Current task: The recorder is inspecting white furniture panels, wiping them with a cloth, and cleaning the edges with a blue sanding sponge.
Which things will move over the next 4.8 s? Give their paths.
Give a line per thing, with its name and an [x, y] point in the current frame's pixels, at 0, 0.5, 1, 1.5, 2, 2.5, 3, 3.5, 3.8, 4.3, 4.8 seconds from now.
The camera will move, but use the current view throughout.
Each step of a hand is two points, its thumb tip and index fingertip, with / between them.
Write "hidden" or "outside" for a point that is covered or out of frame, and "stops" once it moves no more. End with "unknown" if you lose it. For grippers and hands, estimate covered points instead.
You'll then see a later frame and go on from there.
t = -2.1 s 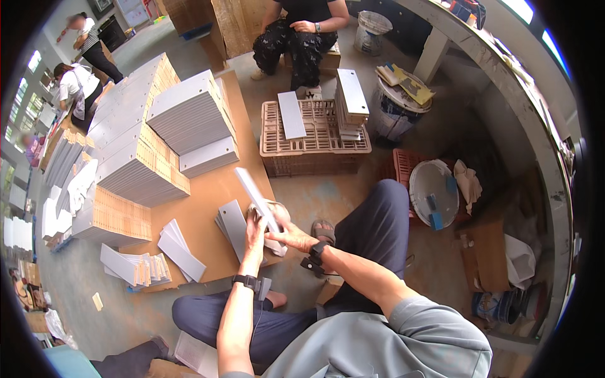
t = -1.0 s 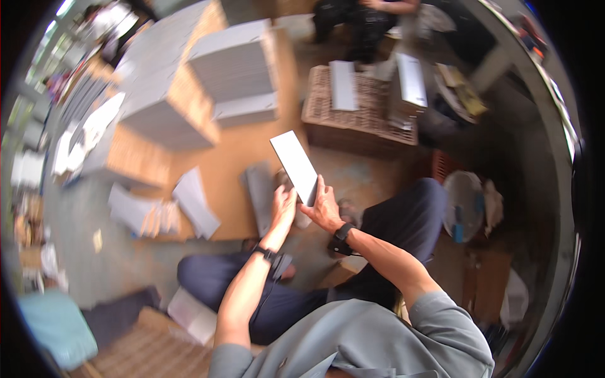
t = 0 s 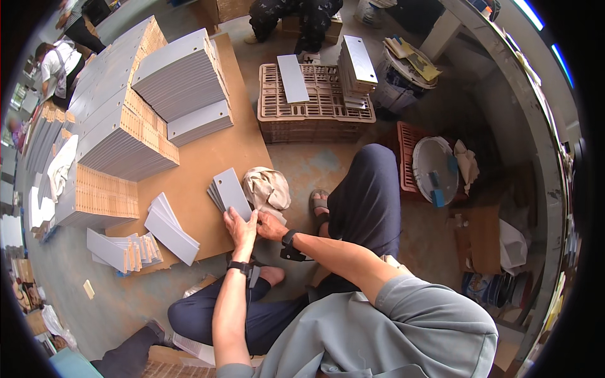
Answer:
white rectangular panel: [233, 196] [218, 194] [258, 173] [331, 124] [253, 178] [164, 235] stops
white rectangular panel: hidden [234, 208] [234, 208] [234, 208] [234, 208] [234, 208] [233, 202] [241, 192] [295, 138] [333, 127] [255, 177]
left hand: [256, 213]/[228, 209] [234, 208]/[217, 206] [258, 189]/[264, 186] [291, 196]/[280, 187] [265, 190]/[258, 189] [162, 238]/[153, 240] [255, 213]/[230, 217] [255, 203]/[244, 203] [289, 186]/[274, 177] [296, 197]/[282, 189] [272, 192]/[262, 191]
right hand: [254, 225]/[253, 217] [241, 237]/[239, 220] [262, 217]/[280, 174] [324, 152]/[349, 129] [272, 212]/[281, 171] [254, 230]/[247, 220] [261, 224]/[256, 217] [263, 225]/[257, 207] [292, 174]/[310, 151] [331, 155]/[353, 132] [281, 206]/[287, 169]

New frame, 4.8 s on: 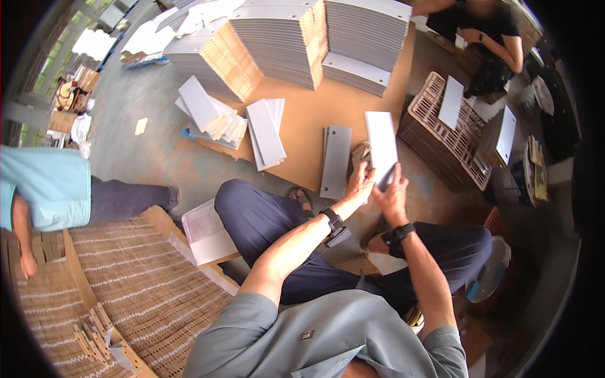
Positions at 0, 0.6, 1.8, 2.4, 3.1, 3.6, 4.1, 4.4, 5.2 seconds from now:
white rectangular panel: [382, 148] [265, 129] [265, 129] [265, 129] [265, 129] hidden hidden hidden hidden
white rectangular panel: [337, 163] [337, 163] [368, 146] [462, 159] [333, 144] [268, 129] stops
white rectangular panel: hidden hidden [335, 161] [335, 161] [335, 161] [335, 161] [327, 155] [354, 151] [462, 165]
left hand: [376, 172]/[367, 165] [272, 137]/[260, 132] [355, 162]/[362, 163] [386, 187]/[384, 181] [334, 156]/[329, 156] [276, 140]/[266, 131] [340, 171]/[327, 175] [350, 166]/[347, 166] [396, 184]/[393, 180]
right hand: [373, 188]/[401, 165] [342, 192]/[347, 180] [357, 178]/[370, 162] [436, 176]/[463, 177] [334, 185]/[357, 157] [344, 190]/[350, 182] [328, 190]/[329, 188] [334, 194]/[345, 171] [436, 184]/[465, 186]

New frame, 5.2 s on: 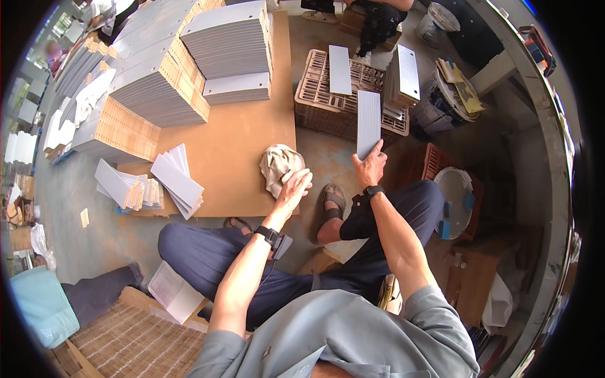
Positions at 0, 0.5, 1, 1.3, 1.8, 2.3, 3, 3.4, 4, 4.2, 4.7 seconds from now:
white rectangular panel: [369, 125] [279, 149] [180, 175] [185, 171] [173, 177] stops
tall stack of white panels: [404, 77] [404, 77] [404, 77] [404, 77] [404, 77] [404, 77] [404, 76] [405, 79] [401, 73] [371, 55] [262, 42]
left hand: [309, 176]/[308, 172] [288, 167]/[280, 166] [185, 181]/[175, 182] [195, 183]/[184, 183] [295, 115]/[283, 110] [393, 87]/[372, 91] [398, 82]/[386, 90] [400, 88]/[384, 97] [395, 101]/[374, 93] [376, 88]/[361, 77] [302, 70]/[275, 92]
right hand: [354, 154]/[385, 140] [294, 187]/[311, 152] [268, 198]/[268, 177] [285, 182]/[278, 169] [439, 109]/[431, 108] [419, 87]/[412, 99] [410, 83]/[396, 92] [411, 94]/[395, 100] [408, 104]/[396, 99] [385, 98]/[377, 91] [334, 59]/[329, 80]

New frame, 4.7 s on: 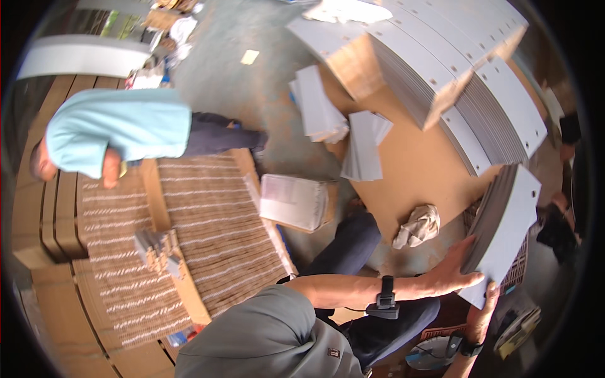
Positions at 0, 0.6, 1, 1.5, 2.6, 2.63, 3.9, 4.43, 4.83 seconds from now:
tall stack of white panels: [501, 232] [219, 313] [144, 336] [133, 310] [152, 307] [152, 307] hidden hidden hidden
left hand: [479, 279]/[470, 236] [298, 348]/[310, 295] [189, 351]/[217, 326] [177, 314]/[195, 303] [382, 261]/[387, 258] [396, 261]/[401, 258] [442, 209]/[445, 206] [442, 208]/[445, 205] [439, 200]/[442, 197]
right hand: [496, 287]/[489, 270] [319, 353]/[337, 295] [193, 341]/[204, 310] [172, 305]/[182, 291] [378, 271]/[375, 269] [383, 271]/[380, 269] [482, 172]/[475, 173] [479, 170]/[471, 171] [478, 162]/[473, 167]

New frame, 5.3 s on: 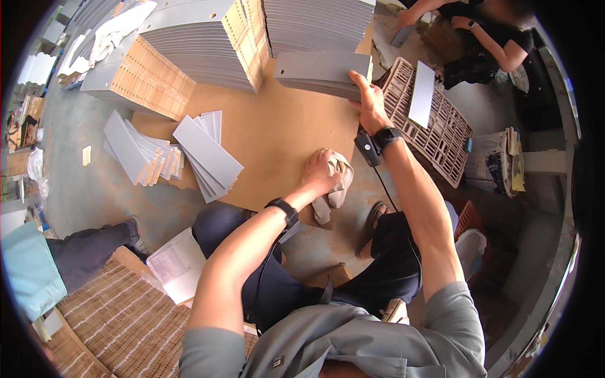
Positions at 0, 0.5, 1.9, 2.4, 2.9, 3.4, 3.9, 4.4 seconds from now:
short stack of white panels: [322, 73] [338, 121] [316, 123] [310, 106] [332, 150] [312, 142] [302, 164] [305, 164]
crumpled beige cloth: [332, 183] [331, 203] [315, 217] stops
left hand: [335, 175]/[328, 152] [323, 221]/[324, 216] [314, 150]/[305, 98] [317, 145]/[293, 77] [328, 177]/[320, 127] [326, 135]/[316, 108] [336, 152]/[329, 144] [342, 148]/[335, 144]
right hand: [354, 76]/[354, 82] [360, 117]/[374, 110] [317, 154]/[336, 104] [325, 146]/[339, 89] [331, 179]/[343, 135] [344, 139]/[313, 127] [337, 163]/[301, 151] [334, 163]/[299, 151]

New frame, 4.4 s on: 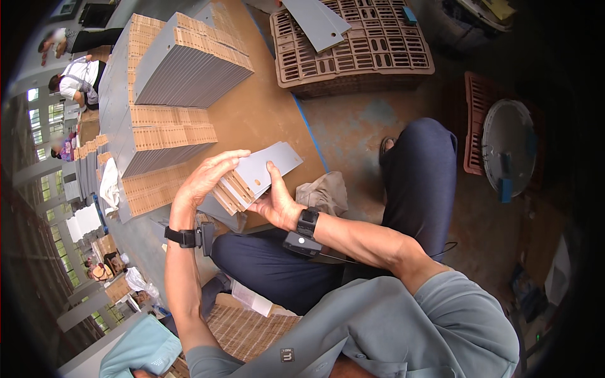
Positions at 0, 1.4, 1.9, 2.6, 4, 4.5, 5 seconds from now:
short stack of white panels: [255, 177] [262, 192] [265, 206] [224, 215] [182, 229] [179, 230] [178, 220]
crumpled beige cloth: [323, 195] [323, 195] [323, 195] [323, 195] [344, 128] [271, 187] [334, 115]
left hand: [240, 161]/[248, 155] [247, 194]/[249, 187] [246, 212]/[249, 202] [214, 226]/[235, 207] [159, 240]/[171, 216] [172, 248]/[180, 223] [170, 239]/[180, 218]
right hand: [271, 161]/[249, 169] [263, 188]/[253, 198] [263, 200]/[254, 212] [241, 257]/[254, 208] [332, 102]/[325, 92] [256, 197]/[240, 188] [335, 103]/[333, 88]

